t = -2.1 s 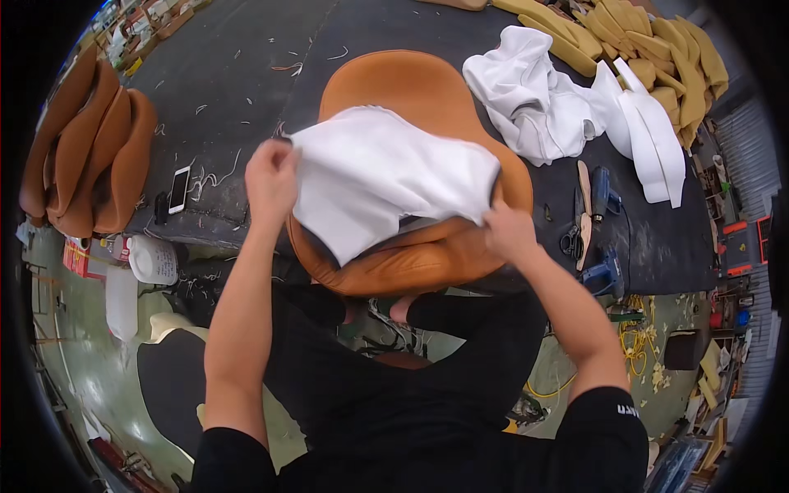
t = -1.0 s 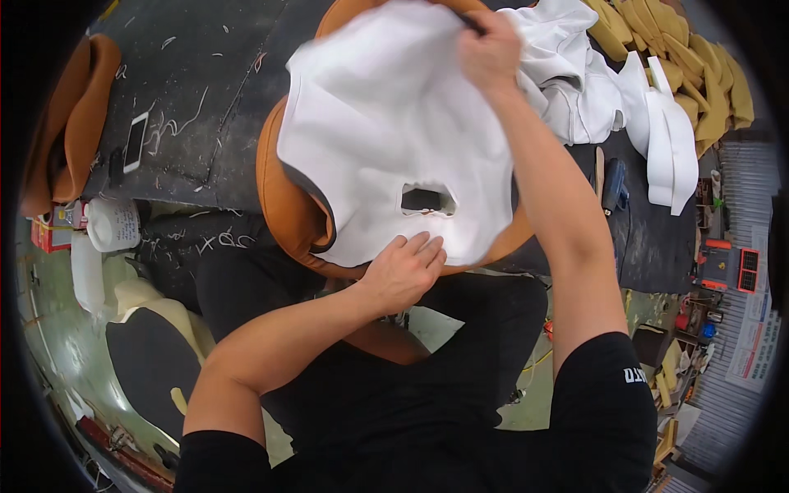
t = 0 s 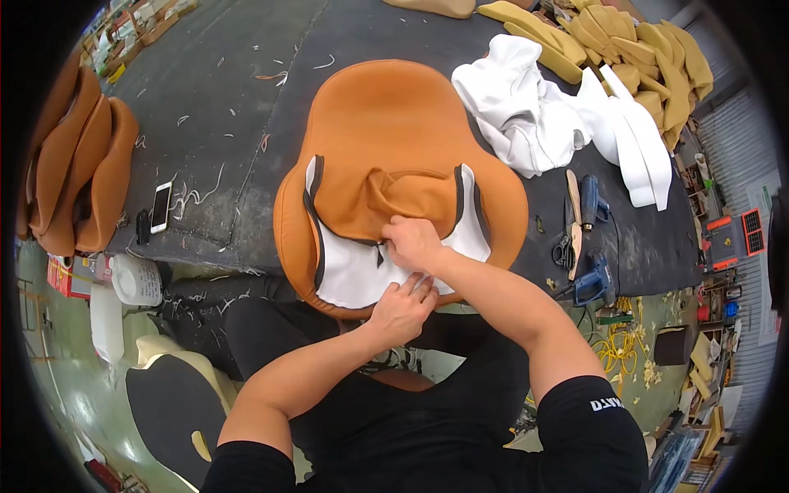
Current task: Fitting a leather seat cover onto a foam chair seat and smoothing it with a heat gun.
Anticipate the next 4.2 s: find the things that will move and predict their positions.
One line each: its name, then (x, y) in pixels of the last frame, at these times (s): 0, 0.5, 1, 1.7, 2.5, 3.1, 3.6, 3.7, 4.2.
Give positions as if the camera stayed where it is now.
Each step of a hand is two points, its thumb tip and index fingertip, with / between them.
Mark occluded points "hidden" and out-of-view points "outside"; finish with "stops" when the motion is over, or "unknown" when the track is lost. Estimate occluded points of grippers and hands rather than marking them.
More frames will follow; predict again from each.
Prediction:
foam seat with orange leather cover: (397, 191) (399, 192) (393, 189) (397, 242) (436, 230) (506, 242) (452, 254) (449, 251) (461, 251)
left hand: (421, 310)/(432, 289) (422, 313)/(432, 291) (382, 317)/(381, 306) (381, 272)/(398, 260) (418, 278)/(425, 255) (520, 328)/(517, 324) (363, 169)/(341, 164) (388, 196)/(359, 170) (378, 237)/(346, 186)
right hand: (391, 244)/(390, 241) (410, 264)/(411, 260) (400, 256)/(402, 255) (403, 315)/(396, 313) (461, 347)/(460, 311) (647, 227)/(646, 207) (544, 253)/(550, 258) (548, 257)/(555, 258) (517, 224)/(516, 219)

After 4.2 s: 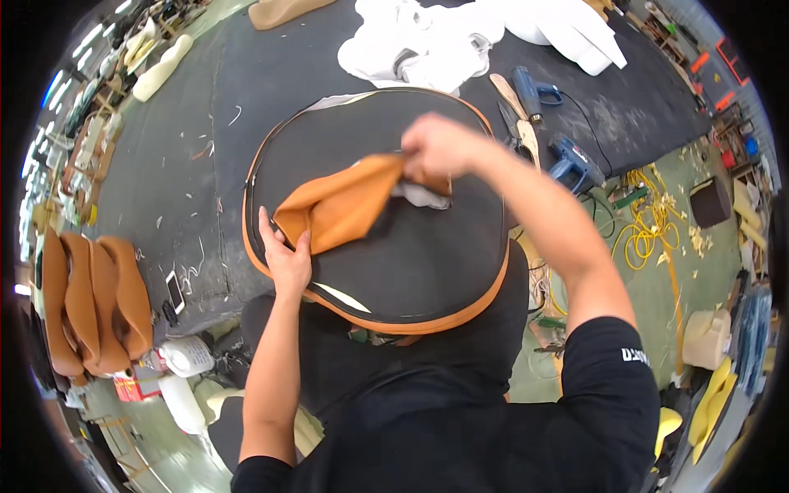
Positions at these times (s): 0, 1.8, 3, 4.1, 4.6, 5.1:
foam seat with orange leather cover: (376, 210) (383, 186) (392, 187) (390, 185) (390, 183) (391, 176)
left hand: (306, 232)/(263, 208) (352, 212)/(341, 199) (316, 189)/(329, 190) (367, 158)/(320, 139) (420, 135)/(419, 139) (346, 152)/(317, 135)
right hand: (416, 159)/(418, 154) (489, 110)/(487, 114) (460, 182)/(471, 166) (466, 189)/(473, 198) (460, 189)/(468, 194) (463, 195)/(472, 201)

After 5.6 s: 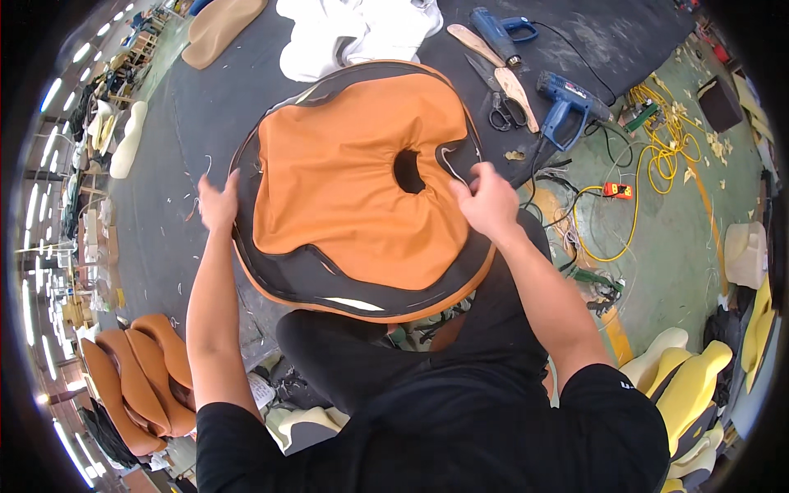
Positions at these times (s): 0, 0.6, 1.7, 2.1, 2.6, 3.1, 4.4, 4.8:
foam seat with orange leather cover: (362, 190) (351, 188) (313, 244) (311, 249) (308, 254) (312, 251) (309, 244) (312, 241)
left hand: (236, 174)/(203, 177) (288, 284)/(291, 277) (301, 253)/(297, 246) (299, 263)/(291, 261) (299, 263)/(298, 264) (291, 302)/(281, 297) (288, 295)/(284, 287) (293, 296)/(287, 292)
right hand: (461, 182)/(481, 170) (441, 65)/(455, 68) (278, 243)/(262, 256) (287, 244)/(284, 247) (289, 256)/(280, 260) (294, 265)/(296, 260) stops

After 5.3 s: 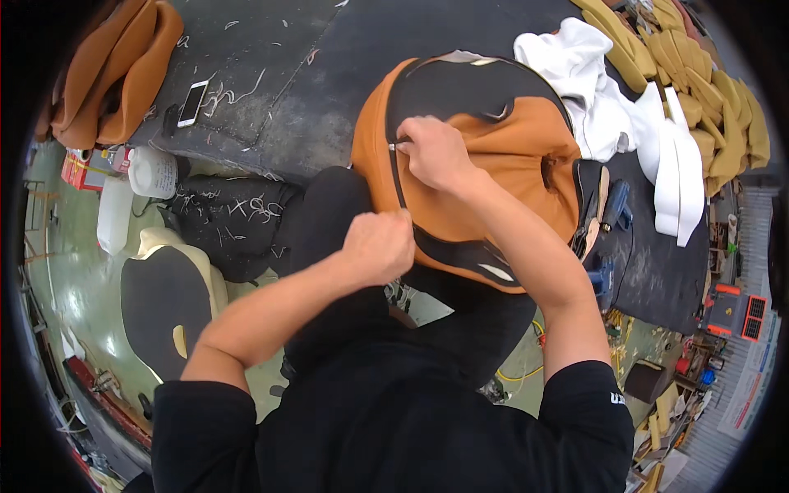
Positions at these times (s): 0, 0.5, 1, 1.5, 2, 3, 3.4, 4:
foam seat with orange leather cover: (466, 168) (475, 171) (458, 144) (453, 139) (454, 138) (461, 140) (464, 143) (467, 144)
left hand: (402, 232)/(393, 232) (409, 224)/(402, 228) (362, 155)/(350, 164) (361, 153)/(350, 157) (362, 157)/(350, 161) (433, 205)/(420, 213) (424, 203)/(414, 213) (448, 225)/(433, 231)
right hand: (404, 150)/(403, 138) (475, 210)/(478, 206) (441, 190)/(450, 183) (434, 183)/(444, 173) (449, 168)/(450, 165) (465, 224)/(474, 214) (480, 225)/(486, 226) (472, 245)/(482, 236)

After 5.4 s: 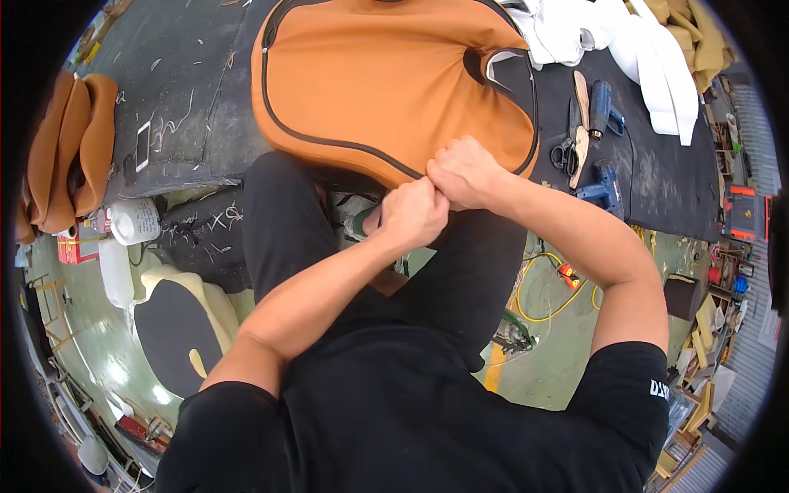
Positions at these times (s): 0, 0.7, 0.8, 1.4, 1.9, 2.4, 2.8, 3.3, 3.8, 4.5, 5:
foam seat with orange leather cover: (397, 89) (398, 85) (386, 80) (374, 67) (388, 72) (394, 70) (392, 77) (395, 79) (393, 76) stops
left hand: (438, 190)/(427, 198) (391, 154)/(382, 154) (349, 121)/(347, 123) (394, 183)/(373, 124) (385, 188)/(405, 166) (404, 184)/(405, 150) (437, 80)/(431, 80) (449, 122)/(445, 120) (453, 150)/(459, 128) (291, 168)/(281, 150) (291, 158)/(280, 160)
right hand: (448, 189)/(454, 180) (479, 187)/(487, 189) (452, 191)/(460, 191) (420, 94)/(448, 124) (469, 129)/(466, 143) (461, 73)/(461, 84) (470, 97)/(462, 89) (461, 130)/(455, 119) (490, 102)/(494, 108) (489, 106)/(495, 106) (486, 107)/(489, 114)

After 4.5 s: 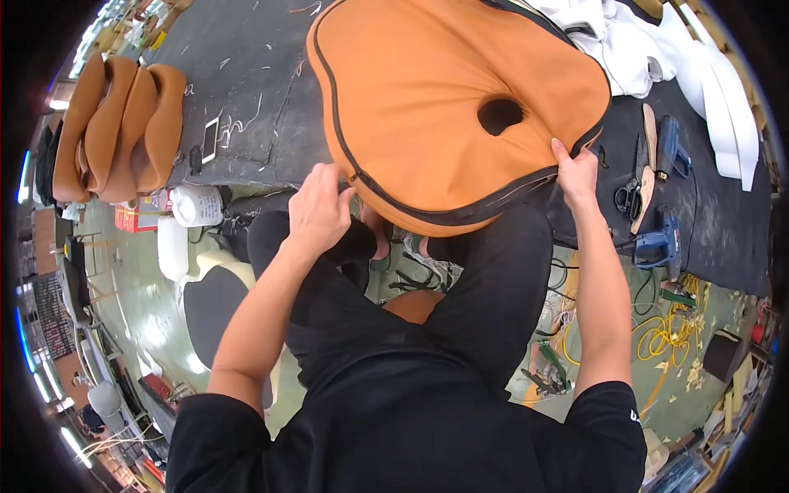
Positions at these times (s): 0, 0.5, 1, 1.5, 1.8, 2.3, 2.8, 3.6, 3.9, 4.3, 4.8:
foam seat with orange leather cover: (454, 105) (453, 101) (450, 101) (456, 99) (445, 79) (460, 84) (453, 87) (446, 100) (438, 98) (416, 92) (411, 91)
left hand: (349, 187)/(341, 169) (351, 177)/(340, 177) (467, 229)/(453, 231) (430, 209)/(419, 221) (325, 127)/(304, 133) (430, 142)/(435, 162) (447, 159)/(443, 180) (429, 185)/(425, 192) (420, 178)/(424, 183) (359, 147)/(367, 153) (376, 149)/(368, 164)
right hand: (554, 140)/(561, 139) (551, 141)/(554, 147) (550, 139)/(553, 144) (550, 137)/(554, 144) (490, 146)/(489, 159) (490, 159)/(490, 169) (579, 161)/(591, 168) (455, 168)/(456, 163) (452, 177)/(454, 172) (392, 137)/(399, 132) (411, 148)/(415, 147)

